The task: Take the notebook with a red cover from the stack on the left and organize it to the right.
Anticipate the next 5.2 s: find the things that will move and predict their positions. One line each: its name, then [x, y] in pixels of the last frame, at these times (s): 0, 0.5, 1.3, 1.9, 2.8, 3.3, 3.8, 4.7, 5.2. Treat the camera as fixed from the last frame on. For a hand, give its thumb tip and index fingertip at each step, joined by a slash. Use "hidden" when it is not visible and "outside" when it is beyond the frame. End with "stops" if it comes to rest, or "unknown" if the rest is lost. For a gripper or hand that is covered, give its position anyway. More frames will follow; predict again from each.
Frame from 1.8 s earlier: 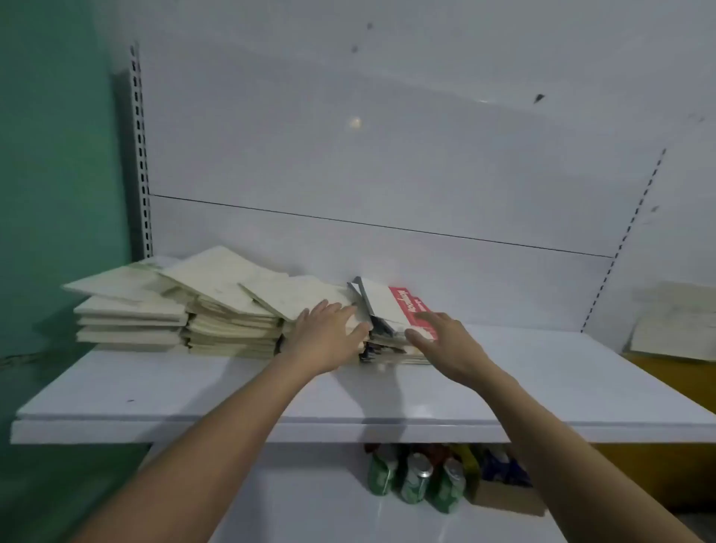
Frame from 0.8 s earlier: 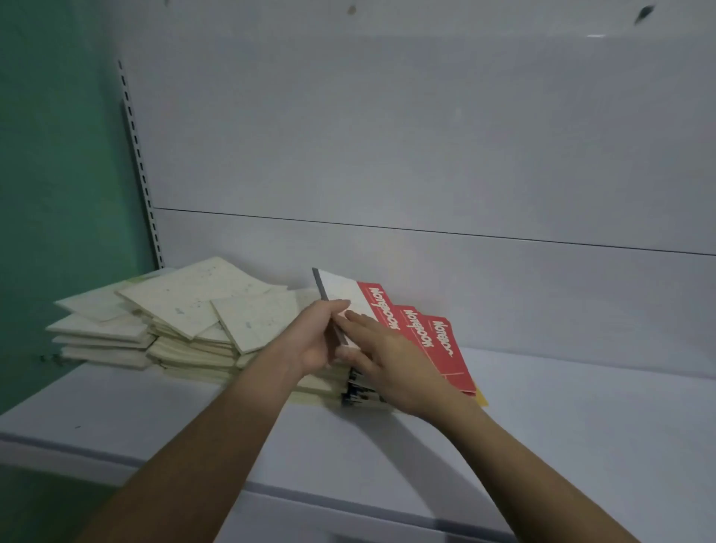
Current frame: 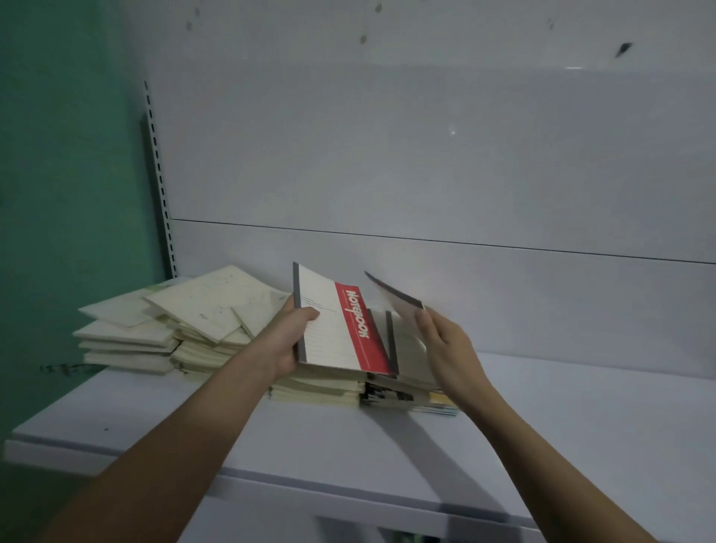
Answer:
red and white notebooks: [339, 325] [332, 333] [329, 344] [464, 401] outside outside outside outside outside
left hand: [316, 311]/[318, 293] [303, 329]/[305, 308] [309, 326]/[308, 314] [430, 390]/[410, 367] outside outside/[711, 421] outside/[688, 385] [552, 404]/[506, 399] [407, 362]/[388, 352]
right hand: [419, 307]/[401, 322] [398, 342]/[396, 330] [308, 394]/[313, 357] [526, 443]/[537, 407] outside outside outside [592, 397]/[565, 380] [454, 371]/[445, 352]

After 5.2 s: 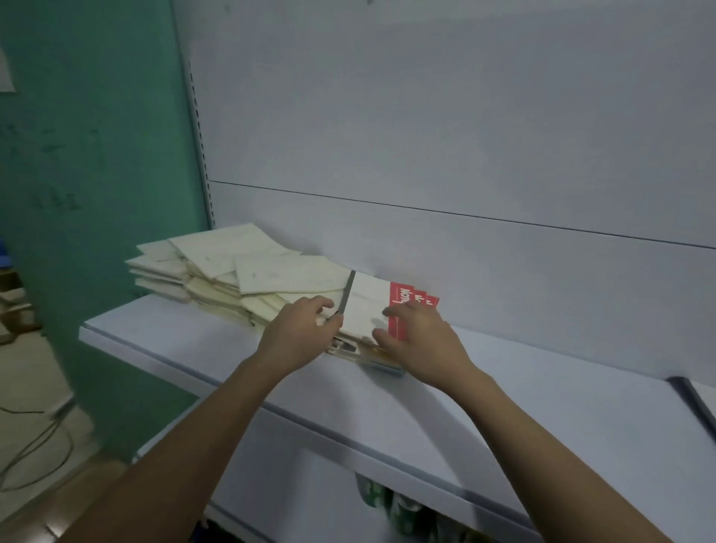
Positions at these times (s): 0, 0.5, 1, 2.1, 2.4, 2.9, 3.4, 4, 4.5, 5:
red and white notebooks: [375, 306] [381, 300] [332, 282] [328, 279] [323, 276] [322, 285] [326, 296] [493, 387] [660, 417] outside
left hand: [339, 314]/[333, 304] [334, 273]/[338, 280] [287, 264]/[300, 249] [291, 273]/[297, 250] [277, 263]/[282, 241] [276, 268]/[278, 248] [279, 289]/[283, 264] [452, 380]/[444, 347] [622, 415]/[600, 377] outside
right hand: [375, 327]/[383, 312] [354, 306]/[358, 313] [324, 295]/[354, 275] [275, 283]/[294, 268] [329, 330]/[360, 308] [297, 278]/[302, 263] [270, 300]/[290, 280] [538, 455]/[551, 427] outside outside

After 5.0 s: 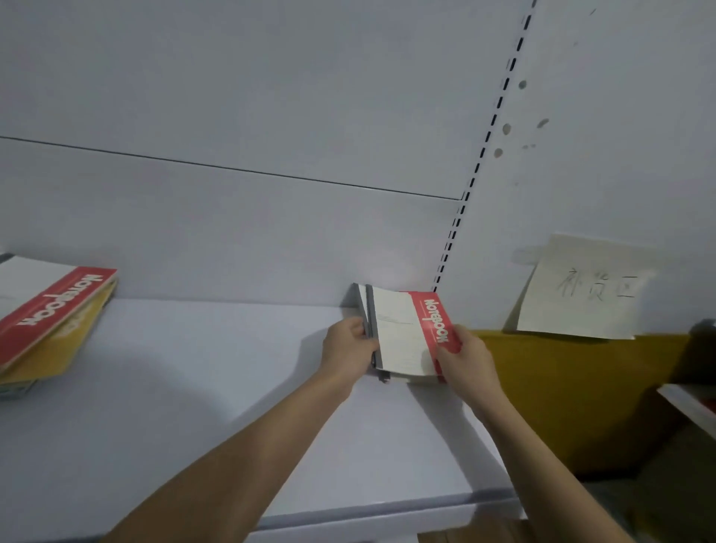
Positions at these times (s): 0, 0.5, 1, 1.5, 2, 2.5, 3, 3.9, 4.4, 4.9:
red and white notebooks: [39, 305] [39, 305] [39, 305] [39, 305] [39, 305] [39, 305] outside outside outside outside
left hand: [374, 343]/[381, 335] [389, 349]/[383, 358] [390, 379]/[367, 361] [78, 458]/[67, 425] outside outside outside outside outside outside
right hand: [433, 340]/[435, 336] [435, 355]/[439, 343] [443, 346]/[452, 313] [197, 426]/[204, 384] outside outside outside outside outside outside

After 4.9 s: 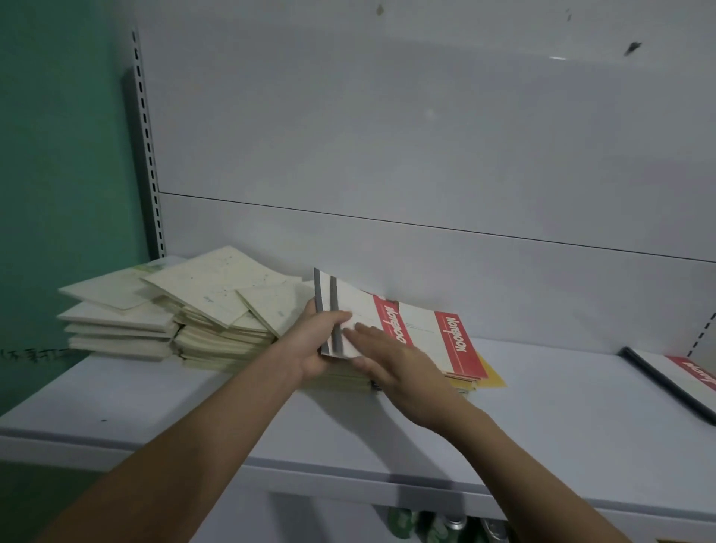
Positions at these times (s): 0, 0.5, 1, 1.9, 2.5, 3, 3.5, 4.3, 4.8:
red and white notebooks: [364, 319] [338, 314] [355, 333] [610, 484] [701, 448] [702, 388] [681, 389] [672, 377] [672, 377]
left hand: [349, 314]/[346, 302] [308, 312]/[308, 289] [324, 327]/[322, 303] [627, 516]/[584, 466] outside/[692, 428] [705, 410]/[706, 389] [715, 401]/outside outside/[684, 380] [571, 414]/[529, 393]
right hand: [353, 357]/[341, 328] [408, 368]/[413, 361] [399, 346]/[394, 327] outside outside outside outside outside [599, 410]/[565, 391]

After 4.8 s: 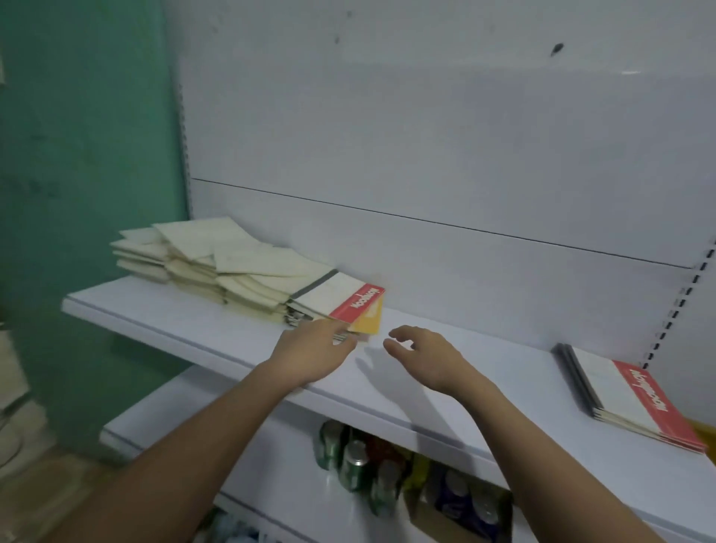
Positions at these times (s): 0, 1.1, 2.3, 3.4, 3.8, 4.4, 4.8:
red and white notebooks: [337, 296] [337, 296] [286, 263] [292, 267] [283, 267] [285, 302] [331, 312]
left hand: [357, 333]/[352, 324] [296, 278]/[301, 276] [259, 252]/[267, 241] [262, 254]/[267, 244] [249, 255]/[257, 246] [267, 266]/[278, 272] [308, 308]/[311, 288]
right hand: [385, 338]/[388, 331] [302, 306]/[327, 301] [294, 298]/[318, 300] [318, 285]/[331, 283] [327, 302]/[325, 312] [267, 308]/[273, 299] [330, 324]/[345, 316]

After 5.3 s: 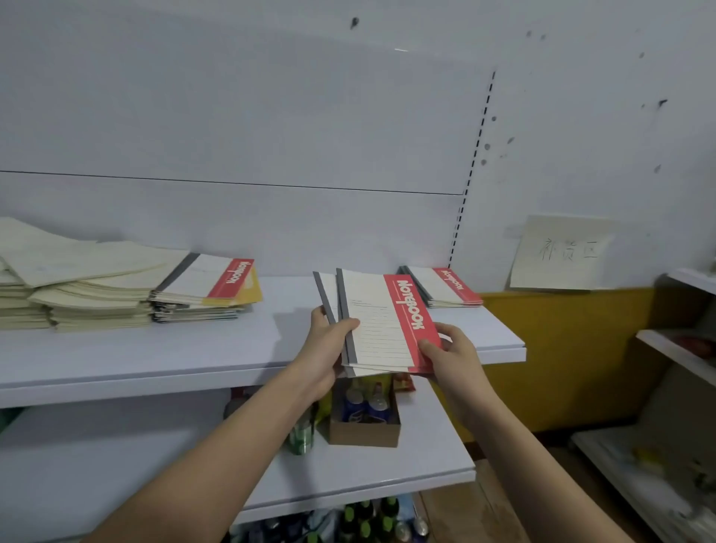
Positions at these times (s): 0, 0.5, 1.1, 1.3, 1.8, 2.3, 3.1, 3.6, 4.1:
red and white notebooks: [383, 321] [433, 296] [442, 285] [444, 284] [450, 280] [436, 283] stops
red and white notebooks: [205, 277] [205, 277] [205, 277] [205, 277] [205, 277] [205, 277] [205, 277] [214, 276] [175, 261]
left hand: [355, 319]/[344, 306] [412, 300]/[394, 286] [417, 284]/[418, 281] [419, 282]/[423, 273] [417, 293]/[407, 289] [399, 304]/[385, 293] [158, 279]/[151, 270] [154, 249]/[161, 250] [120, 250]/[131, 236]
right hand: [419, 333]/[427, 322] [462, 303]/[468, 292] [462, 283]/[465, 278] [464, 283]/[464, 280] [473, 277]/[476, 265] [457, 266]/[458, 262] [194, 285]/[205, 271] [180, 281]/[190, 287] [148, 261]/[161, 243]

